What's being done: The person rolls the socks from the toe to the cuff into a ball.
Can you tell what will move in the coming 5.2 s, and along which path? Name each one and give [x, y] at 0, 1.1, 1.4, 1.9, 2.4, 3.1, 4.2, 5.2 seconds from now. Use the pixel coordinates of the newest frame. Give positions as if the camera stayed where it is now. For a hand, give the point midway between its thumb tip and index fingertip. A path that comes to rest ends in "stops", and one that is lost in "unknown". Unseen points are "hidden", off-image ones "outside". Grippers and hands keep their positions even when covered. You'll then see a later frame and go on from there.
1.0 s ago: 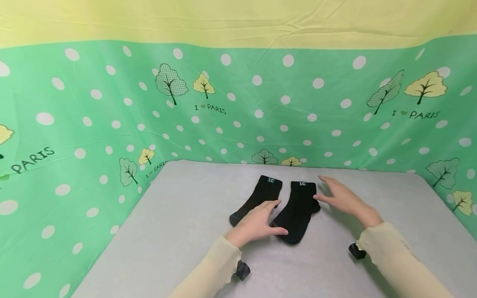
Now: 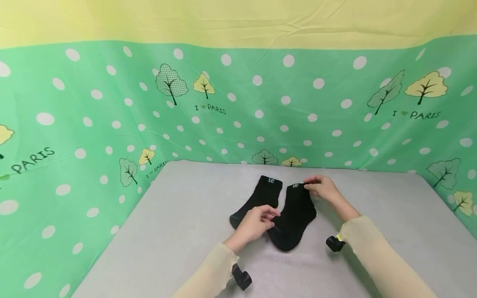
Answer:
black ankle sock: [294, 216] [258, 206] [258, 206] [266, 208] [265, 207] [268, 206] stops
black ankle sock: [259, 199] hidden hidden [268, 209] [264, 209] [268, 206] stops
left hand: [274, 222] [230, 216] [231, 218] [247, 221] [246, 228] [252, 230] [255, 226] [257, 222]
right hand: [303, 184] [275, 181] [276, 184] [275, 178] [270, 216] [268, 232] [268, 226] [270, 223]

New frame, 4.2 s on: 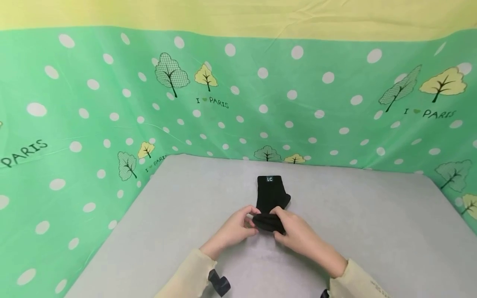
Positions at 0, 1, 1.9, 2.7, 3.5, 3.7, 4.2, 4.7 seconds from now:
right hand: [270, 226] [273, 223] [275, 227] [277, 229] [277, 226] [277, 224] [279, 218] [279, 220]

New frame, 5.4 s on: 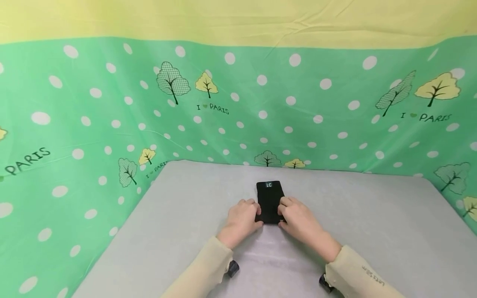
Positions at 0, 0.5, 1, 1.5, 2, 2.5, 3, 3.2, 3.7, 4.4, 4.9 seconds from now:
left hand: [258, 222] [259, 215] [258, 209] [258, 212] [259, 214] [257, 211] [256, 206] [255, 204] [256, 203] [258, 207] [257, 203]
right hand: [279, 222] [278, 216] [279, 211] [279, 213] [278, 217] [279, 213] [279, 206] stops

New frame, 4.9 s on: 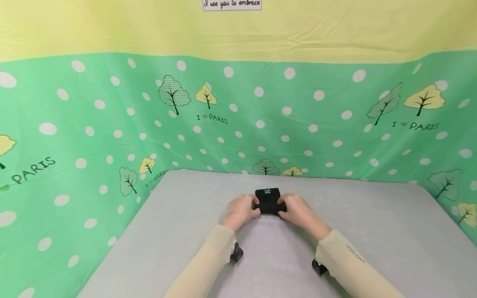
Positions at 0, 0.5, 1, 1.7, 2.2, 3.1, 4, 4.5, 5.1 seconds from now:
black ankle sock: [268, 202] [268, 207] [268, 206] [268, 205] [267, 204] [268, 201] [268, 197] [269, 198] [280, 207]
black ankle sock: [268, 204] [268, 207] [268, 207] [268, 206] [267, 205] [268, 201] [268, 197] [269, 198] [280, 207]
left hand: [255, 210] [254, 212] [253, 209] [254, 206] [255, 210] [254, 203] [252, 202] [253, 203] [275, 208]
right hand: [276, 210] [277, 213] [277, 207] [276, 205] [275, 208] [275, 200] [277, 195] [277, 191] [281, 201]

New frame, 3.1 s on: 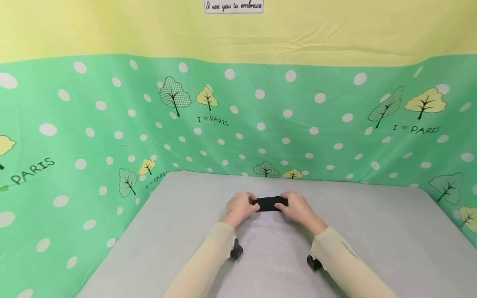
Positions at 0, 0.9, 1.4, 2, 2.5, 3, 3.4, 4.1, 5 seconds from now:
black ankle sock: [268, 204] [268, 200] [270, 201] [280, 209] [275, 207] [275, 211] stops
black ankle sock: [268, 204] [268, 200] [270, 201] [280, 209] [275, 207] [275, 211] stops
left hand: [254, 205] [252, 205] [253, 205] [275, 210] stops
right hand: [276, 202] [277, 197] [277, 194] [282, 204] [281, 208] [284, 208] stops

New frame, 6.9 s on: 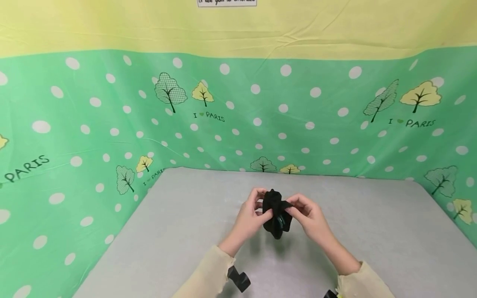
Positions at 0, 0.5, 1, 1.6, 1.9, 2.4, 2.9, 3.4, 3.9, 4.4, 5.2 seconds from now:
black ankle sock: [277, 213] [282, 220] [278, 223] [282, 223] [284, 225] [286, 221] [273, 203] [275, 202] [274, 204] [275, 203] [269, 202]
black ankle sock: [277, 213] [282, 220] [278, 223] [282, 223] [284, 225] [286, 221] [273, 203] [275, 202] [274, 204] [275, 203] [269, 202]
left hand: [272, 204] [280, 207] [278, 218] [280, 221] [284, 223] [289, 218] [273, 203] [266, 201] [266, 209] [265, 207] [272, 193]
right hand: [284, 208] [282, 210] [286, 209] [285, 209] [289, 214] [291, 210] [281, 207] [292, 198] [287, 196] [289, 197] [278, 202]

